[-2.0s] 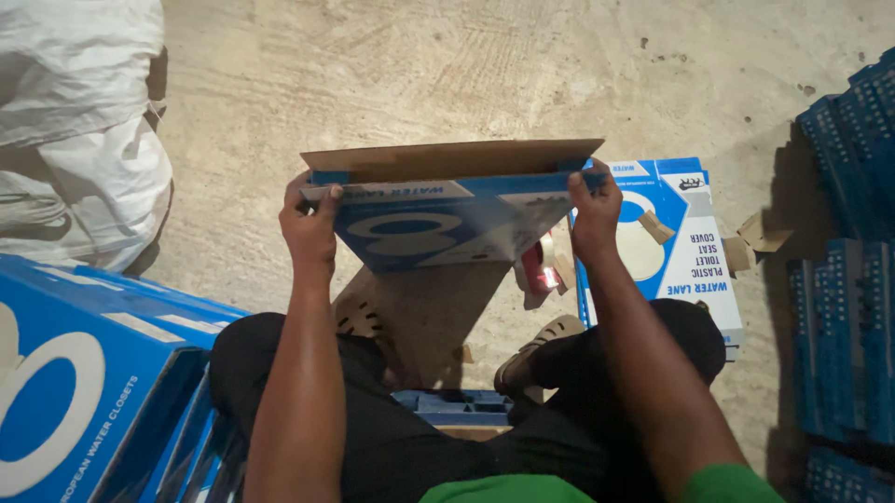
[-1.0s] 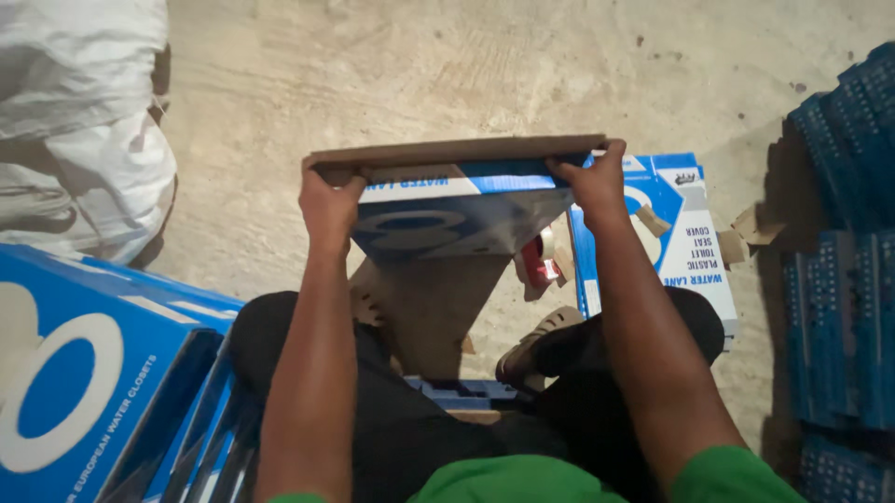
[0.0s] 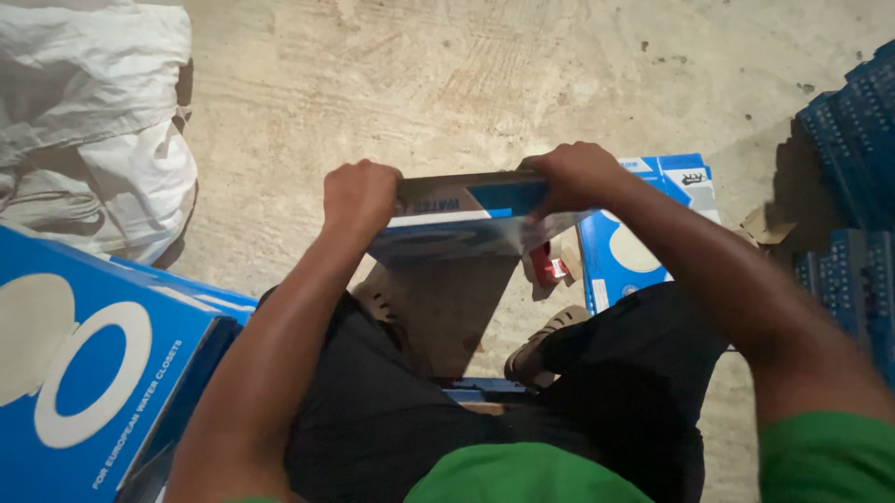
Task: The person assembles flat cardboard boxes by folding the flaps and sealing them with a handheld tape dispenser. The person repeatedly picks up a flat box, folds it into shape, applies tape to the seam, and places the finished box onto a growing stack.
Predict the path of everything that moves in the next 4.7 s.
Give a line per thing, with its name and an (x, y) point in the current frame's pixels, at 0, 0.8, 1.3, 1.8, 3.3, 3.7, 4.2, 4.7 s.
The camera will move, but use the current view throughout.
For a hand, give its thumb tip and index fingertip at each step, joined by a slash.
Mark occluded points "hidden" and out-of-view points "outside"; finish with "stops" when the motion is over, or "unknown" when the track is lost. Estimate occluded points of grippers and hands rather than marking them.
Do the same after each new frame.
blue and white toilet seat box: (468, 218) (466, 207) (463, 210) (475, 197) (472, 194) (478, 192) (471, 191) (467, 192)
left hand: (397, 206)/(391, 192) (443, 208)/(452, 159) (476, 194)/(501, 156) (482, 195)/(498, 158) (476, 202)/(491, 164) (474, 202)/(491, 164) (471, 203)/(488, 170) (485, 186)/(507, 161)
right hand: (534, 219)/(524, 176) (516, 191)/(505, 149) (535, 180)/(525, 142) (572, 270)/(578, 269) (555, 276)/(554, 282) (563, 286)/(569, 290) (549, 305)/(555, 309) (569, 188)/(567, 192)

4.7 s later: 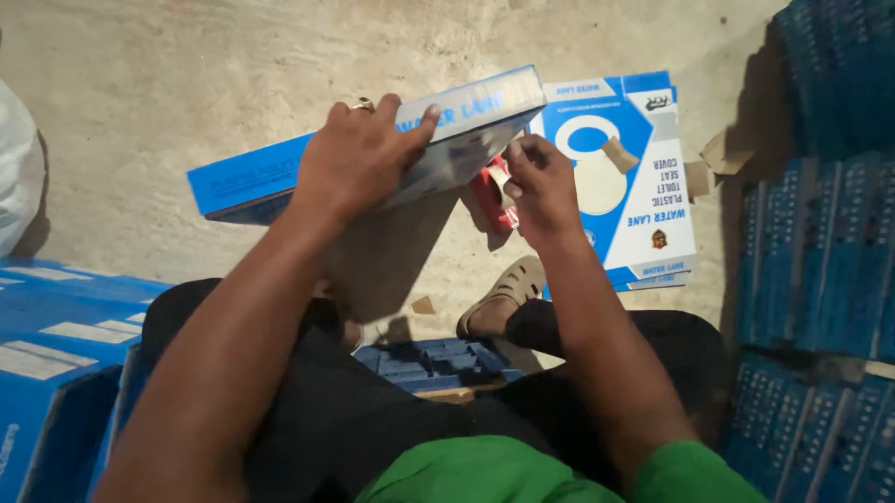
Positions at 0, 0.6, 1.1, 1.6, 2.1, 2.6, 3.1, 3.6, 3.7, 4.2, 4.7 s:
blue and white toilet seat box: (385, 161) (388, 166) (390, 162) (393, 164) (383, 160) (371, 138) (348, 145) (352, 148) (349, 148) (337, 165) (333, 167)
left hand: (407, 152)/(434, 114) (414, 153)/(440, 117) (412, 152)/(440, 117) (420, 156)/(442, 119) (413, 151)/(437, 103) (294, 182)/(283, 127) (265, 188)/(258, 145) (262, 170)/(257, 138) (261, 167)/(255, 139) (246, 178)/(226, 162) (229, 183)/(228, 167)
right hand: (515, 148)/(512, 151) (495, 124)/(498, 140) (484, 141)/(543, 74) (504, 92)/(532, 59) (486, 127)/(527, 50) (531, 176)/(545, 153) (508, 223)/(511, 224) (513, 219)/(520, 228) (513, 222)/(520, 231) (522, 227)/(524, 231) (520, 242)/(519, 242)

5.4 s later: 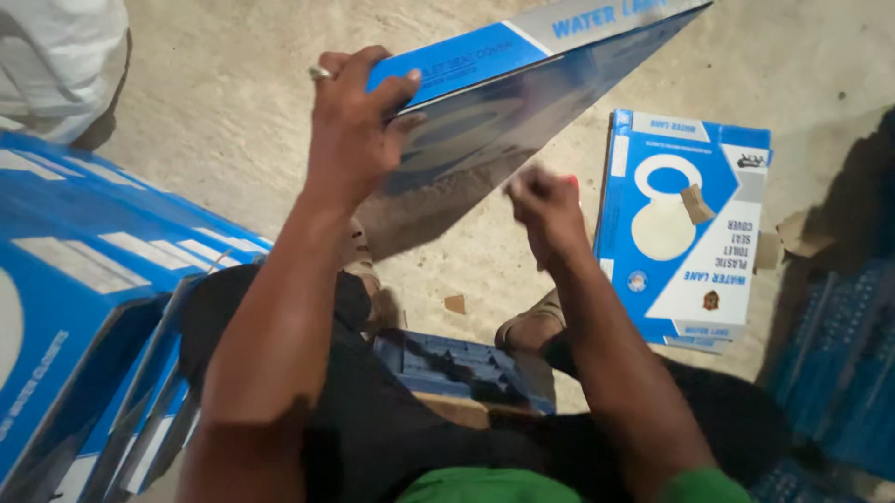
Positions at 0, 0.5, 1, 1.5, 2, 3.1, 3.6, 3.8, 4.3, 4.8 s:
blue and white toilet seat box: (503, 105) (509, 98) (516, 96) (512, 107) (510, 115) (508, 47) outside outside (49, 183) (49, 183)
left hand: (416, 121)/(414, 81) (436, 133)/(440, 95) (460, 141)/(424, 102) (455, 129)/(422, 89) (447, 141)/(424, 82) (449, 49)/outside outside outside/(19, 351) (67, 359)/(86, 342) (404, 297)/(406, 295)
right hand: (510, 189)/(510, 194) (471, 102)/(468, 117) (464, 104)/(501, 90) (455, 123)/(498, 44) (492, 47)/(506, 42) (584, 271)/(588, 246) (573, 245)/(578, 221) (574, 246)/(579, 222) (747, 251)/(758, 238) (611, 307)/(651, 324)

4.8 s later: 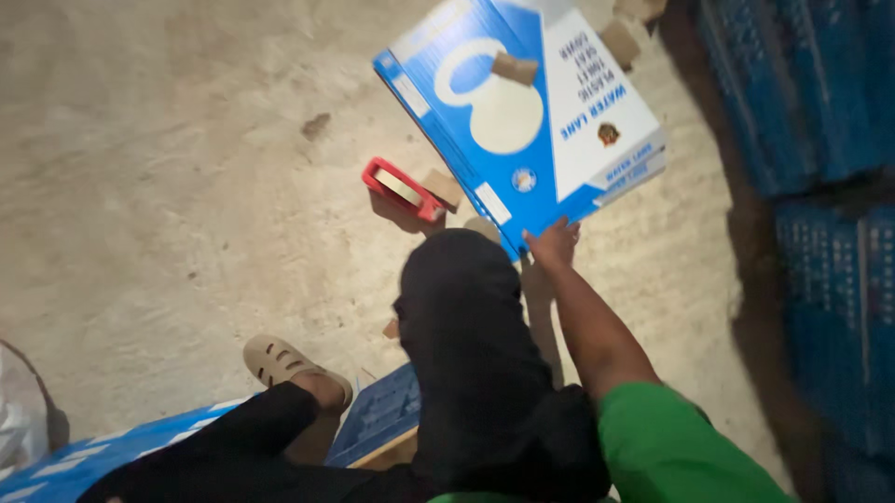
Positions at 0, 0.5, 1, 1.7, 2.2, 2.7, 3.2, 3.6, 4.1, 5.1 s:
blue and white toilet seat box: (520, 109) (519, 115) (516, 110) (533, 55) outside (59, 223) (190, 268) (208, 245) (194, 278) (190, 275)
left hand: (294, 401)/(298, 395) (285, 404)/(297, 401) (273, 407)/(291, 408) (312, 373)/(298, 368) outside outside (67, 368)/(43, 356) (82, 333)/(47, 323) (20, 337)/outside (68, 341)/outside
right hand: (519, 226)/(568, 207) (526, 212)/(563, 231) (511, 189)/(571, 216) (572, 150)/(558, 148) (573, 36)/(531, 31) (337, 180)/(364, 84) (214, 255)/(97, 211) (249, 260)/(164, 203) (212, 282)/(109, 254) (114, 320)/(96, 287)

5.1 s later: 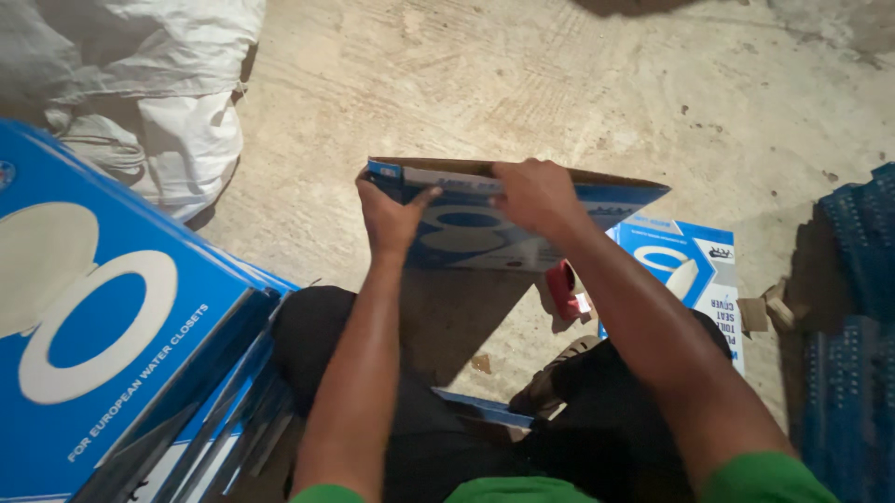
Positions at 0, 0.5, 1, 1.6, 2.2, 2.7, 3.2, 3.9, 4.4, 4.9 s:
blue and white toilet seat box: (496, 217) (505, 222) (509, 220) (505, 218) (510, 216) (512, 227) (513, 231) (513, 235) (515, 239) (518, 243)
left hand: (439, 189)/(372, 163) (416, 199)/(389, 167) (422, 207)/(409, 171) (394, 203)/(389, 167) (418, 185)/(400, 161) (427, 183)/(413, 169) (427, 183)/(386, 166) (461, 179)/(459, 170) (472, 219)/(473, 190) (504, 244)/(523, 186)
right hand: (493, 202)/(503, 181) (444, 206)/(426, 181) (613, 198)/(672, 131) (616, 214)/(647, 189) (620, 212)/(648, 188) (633, 213)/(636, 195) (617, 205)/(656, 206) (556, 217)/(556, 184) (555, 224)/(546, 194) (550, 243)/(552, 196)

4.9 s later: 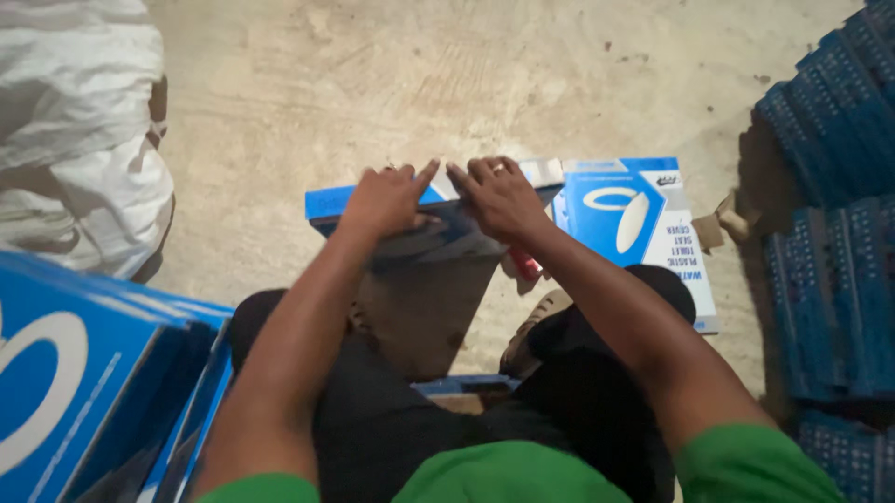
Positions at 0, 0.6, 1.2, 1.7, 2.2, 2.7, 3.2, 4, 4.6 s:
blue and white toilet seat box: (436, 217) (443, 206) (442, 197) (445, 190) (442, 191) (439, 192) (446, 188) stops
left hand: (424, 221)/(428, 160) (434, 197)/(448, 156) (467, 187)/(489, 157) (463, 195)/(485, 163) (464, 197)/(485, 163) (466, 199)/(486, 162) (465, 197)/(487, 160) stops
right hand: (467, 209)/(455, 163) (507, 188)/(499, 145) (558, 246)/(562, 248) (524, 284)/(539, 265) (519, 272)/(532, 266) (527, 261)/(536, 270) (531, 266)/(536, 272) (530, 287)/(537, 288) (526, 282)/(528, 288)

